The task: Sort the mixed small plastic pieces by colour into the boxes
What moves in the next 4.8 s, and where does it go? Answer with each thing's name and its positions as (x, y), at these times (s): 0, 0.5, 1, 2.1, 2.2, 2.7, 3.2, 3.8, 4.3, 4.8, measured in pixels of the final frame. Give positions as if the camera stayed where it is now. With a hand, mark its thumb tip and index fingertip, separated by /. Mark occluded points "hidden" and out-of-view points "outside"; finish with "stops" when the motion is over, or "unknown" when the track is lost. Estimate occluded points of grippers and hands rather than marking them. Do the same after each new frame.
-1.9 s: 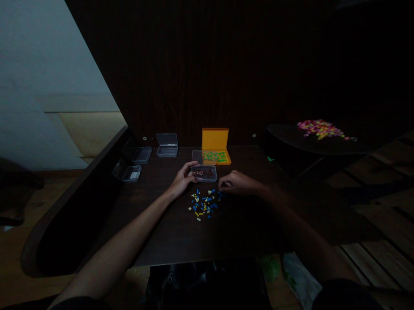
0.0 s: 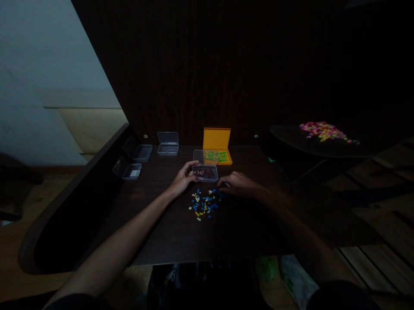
small dark brown plastic piece: (219, 189) (219, 189) (221, 188) (204, 176) (204, 176) (205, 175) (202, 173) (204, 174) (205, 174) hidden
right hand: (221, 190)/(218, 188) (221, 190)/(218, 189) (222, 191)/(221, 188) (206, 178)/(206, 176) (205, 178)/(206, 176) (210, 175)/(206, 172) (209, 174)/(201, 174) (212, 173)/(204, 175) (213, 172)/(204, 175) (229, 181)/(224, 182)

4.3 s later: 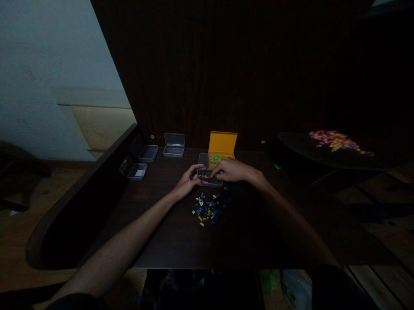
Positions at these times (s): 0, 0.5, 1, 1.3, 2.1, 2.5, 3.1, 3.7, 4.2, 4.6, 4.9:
right hand: (218, 176)/(209, 179) (234, 187)/(228, 187) (234, 197)/(225, 197) (231, 196)/(226, 198) (232, 193)/(228, 195) (233, 190)/(229, 192) (230, 189)/(226, 191) (231, 193)/(227, 196) stops

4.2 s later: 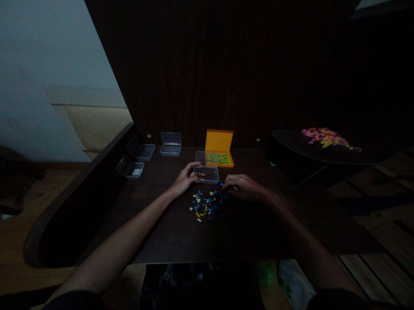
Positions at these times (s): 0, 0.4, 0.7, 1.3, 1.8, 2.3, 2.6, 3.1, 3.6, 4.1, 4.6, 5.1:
small dark brown plastic piece: hidden (222, 192) (222, 191) (220, 176) (215, 177) stops
right hand: (228, 192)/(222, 191) (227, 192)/(220, 194) (227, 192)/(222, 194) (222, 179)/(220, 178) (218, 179)/(215, 181) (217, 181)/(215, 180) (219, 179)/(216, 180) (218, 177)/(216, 179) (218, 177)/(216, 180) (220, 180)/(218, 182) (220, 181)/(219, 185) (216, 179)/(216, 181)

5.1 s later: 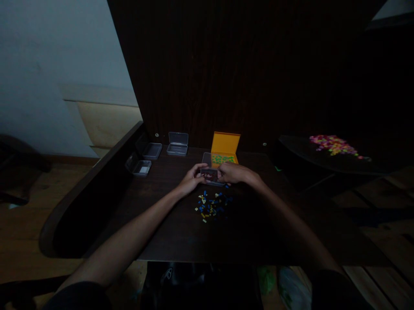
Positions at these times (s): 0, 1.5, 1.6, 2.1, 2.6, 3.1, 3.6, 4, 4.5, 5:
small dark brown plastic piece: hidden (224, 193) (223, 193) (222, 185) (219, 179) stops
right hand: (222, 181)/(221, 183) (227, 195)/(226, 197) (226, 196)/(225, 198) (224, 186)/(222, 188) (222, 179)/(219, 179) (222, 180)/(218, 180) (220, 179)/(218, 179) (222, 178)/(219, 181) stops

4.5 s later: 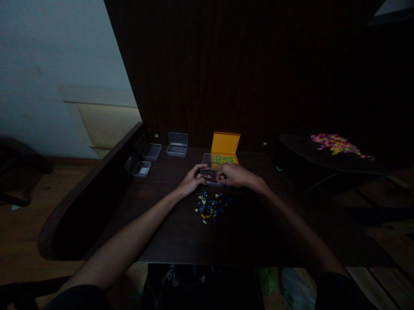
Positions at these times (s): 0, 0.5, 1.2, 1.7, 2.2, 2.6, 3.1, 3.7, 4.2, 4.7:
small dark brown plastic piece: hidden hidden hidden hidden hidden (217, 195) (217, 194) (216, 174) (210, 173) (213, 174)
right hand: (223, 180)/(218, 183) (222, 180)/(219, 183) (220, 181)/(220, 179) (221, 178)/(219, 179) (223, 195)/(219, 198) (222, 197)/(217, 200) (221, 198)/(216, 199) (218, 174)/(216, 174) (212, 174)/(209, 174) (216, 174)/(209, 174)

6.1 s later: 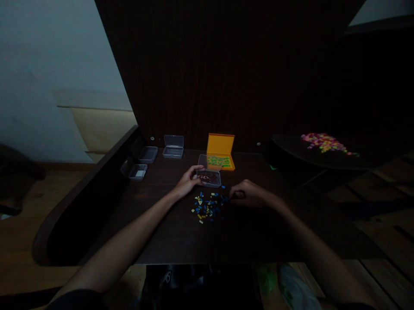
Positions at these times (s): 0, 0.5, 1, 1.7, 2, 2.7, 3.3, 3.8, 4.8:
small dark brown plastic piece: (230, 200) (230, 201) (229, 187) (215, 180) (215, 180) hidden hidden hidden hidden
right hand: (233, 202)/(232, 202) (232, 204)/(231, 202) (230, 189)/(230, 188) (217, 183)/(215, 183) (218, 183)/(216, 182) (230, 198)/(227, 202) (228, 206)/(225, 201) (227, 206)/(223, 204) (226, 205)/(224, 204)

